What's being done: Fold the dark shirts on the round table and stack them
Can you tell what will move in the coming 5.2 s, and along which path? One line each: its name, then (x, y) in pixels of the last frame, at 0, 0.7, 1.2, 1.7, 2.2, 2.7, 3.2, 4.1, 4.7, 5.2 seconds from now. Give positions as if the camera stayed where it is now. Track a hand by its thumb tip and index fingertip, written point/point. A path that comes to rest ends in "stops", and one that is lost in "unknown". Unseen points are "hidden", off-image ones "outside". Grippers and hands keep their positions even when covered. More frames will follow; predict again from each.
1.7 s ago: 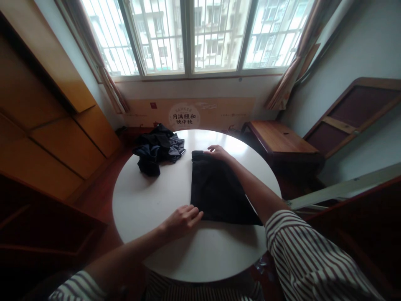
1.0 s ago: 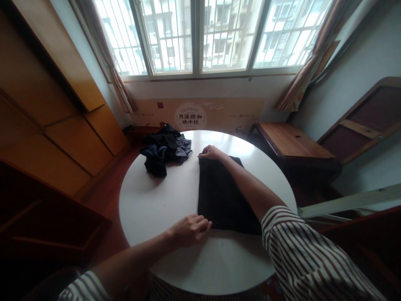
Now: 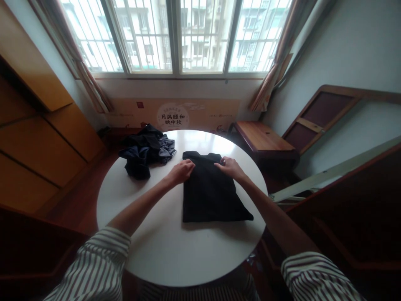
folded black garment: (209, 189) (210, 188) (211, 187) (213, 188) (212, 186) (211, 187) (209, 188) (220, 187) (205, 189) (206, 189)
left hand: (194, 166)/(196, 169) (195, 153)/(194, 154) (199, 158)/(202, 155) (205, 162)/(206, 156) (204, 158)/(205, 155) (211, 159)/(210, 160) (191, 224)/(195, 210) (185, 117)/(187, 120) (211, 213)/(209, 201) (199, 206)/(208, 197)
right hand: (216, 165)/(220, 163) (188, 229)/(193, 231) (187, 205)/(189, 204) unknown

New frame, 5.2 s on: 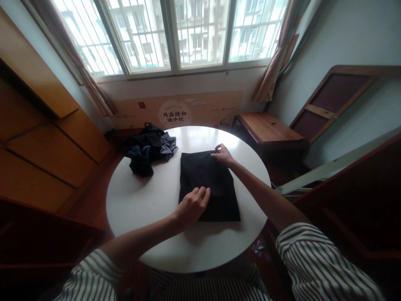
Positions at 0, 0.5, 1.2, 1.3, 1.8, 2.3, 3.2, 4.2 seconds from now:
left hand: (201, 199)/(210, 191) (183, 213)/(191, 200) (195, 215)/(197, 211) (198, 215)/(200, 207) (206, 212)/(208, 210) (187, 150)/(185, 152) (226, 204)/(219, 193) (223, 202)/(229, 200)
right hand: (211, 156)/(215, 150) (210, 160)/(217, 149) (212, 164)/(219, 147) (213, 162)/(219, 150) (216, 147)/(214, 149) (214, 176)/(224, 160) (219, 155)/(223, 159) (217, 148)/(220, 151)

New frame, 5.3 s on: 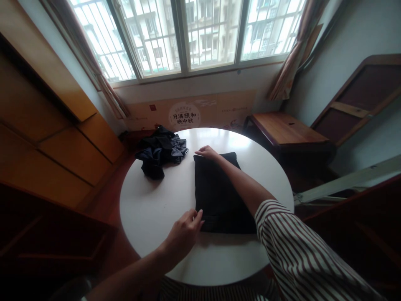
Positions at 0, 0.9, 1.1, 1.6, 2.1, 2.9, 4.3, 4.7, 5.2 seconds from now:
left hand: (201, 221)/(203, 213) (209, 214)/(208, 205) (205, 210)/(207, 213) (204, 212)/(208, 216) (223, 214)/(220, 213) (237, 204)/(241, 201) (206, 216)/(205, 209) (202, 210)/(203, 214) (202, 210)/(206, 213)
right hand: (194, 154)/(198, 156) (193, 156)/(196, 156) (193, 156)/(195, 156) (193, 156)/(195, 156) (223, 158)/(227, 162) (236, 163)/(240, 167) (195, 156)/(196, 156) stops

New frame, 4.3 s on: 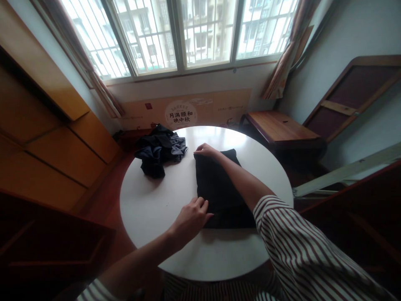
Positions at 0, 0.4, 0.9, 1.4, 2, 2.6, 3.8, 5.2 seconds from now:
left hand: (210, 213)/(207, 206) (204, 207)/(206, 211) (205, 207)/(209, 210) (222, 204)/(219, 205) (239, 200)/(245, 195) (239, 201)/(246, 192) (237, 204)/(235, 206) (238, 203)/(236, 204)
right hand: (195, 154)/(196, 154) (194, 156)/(195, 156) (194, 156)/(195, 155) (203, 150)/(203, 150) (229, 161)/(234, 165) (231, 169)/(233, 158) (215, 153)/(215, 155) (213, 158)/(214, 160)

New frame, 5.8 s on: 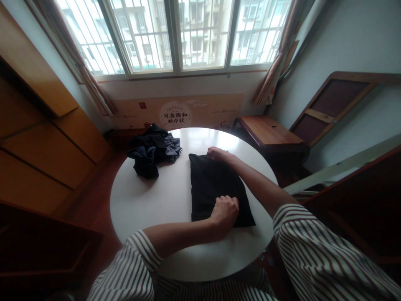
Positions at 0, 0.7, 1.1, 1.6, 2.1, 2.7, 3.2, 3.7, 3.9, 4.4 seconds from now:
folded black garment: (219, 186) (218, 186) (218, 186) (217, 186) (218, 186) (218, 189) (218, 192) (219, 191) (221, 189) (254, 168)
left hand: (231, 204)/(229, 204) (232, 203)/(231, 203) (233, 198)/(235, 192) (236, 207)/(235, 206) (243, 203)/(238, 204) (207, 157)/(206, 157) (212, 166)/(213, 161) (200, 181)/(194, 181) (208, 185)/(202, 182) (240, 169)/(223, 161)
right hand: (209, 158)/(209, 160) (213, 152)/(213, 152) (221, 164)/(231, 165) (224, 160)/(231, 164) (223, 151)/(227, 149) (193, 206)/(201, 198) (218, 172)/(222, 173) (220, 170)/(224, 171) (223, 169)/(224, 165) (251, 151)/(262, 143)

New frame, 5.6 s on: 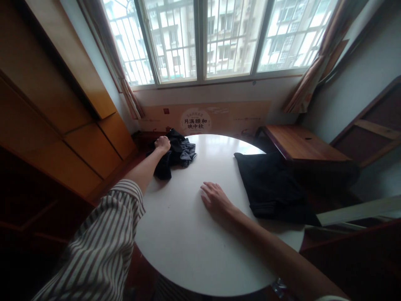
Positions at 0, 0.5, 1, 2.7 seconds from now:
dark shirt with white-striped trim: (175, 148) (174, 145) (194, 162) (221, 164)
left hand: (170, 143)/(168, 143) (168, 122)/(169, 124) (215, 187)/(212, 192) (149, 135)/(153, 131)
right hand: (204, 196)/(201, 189) (203, 195)/(201, 191) (210, 185)/(215, 168) unknown

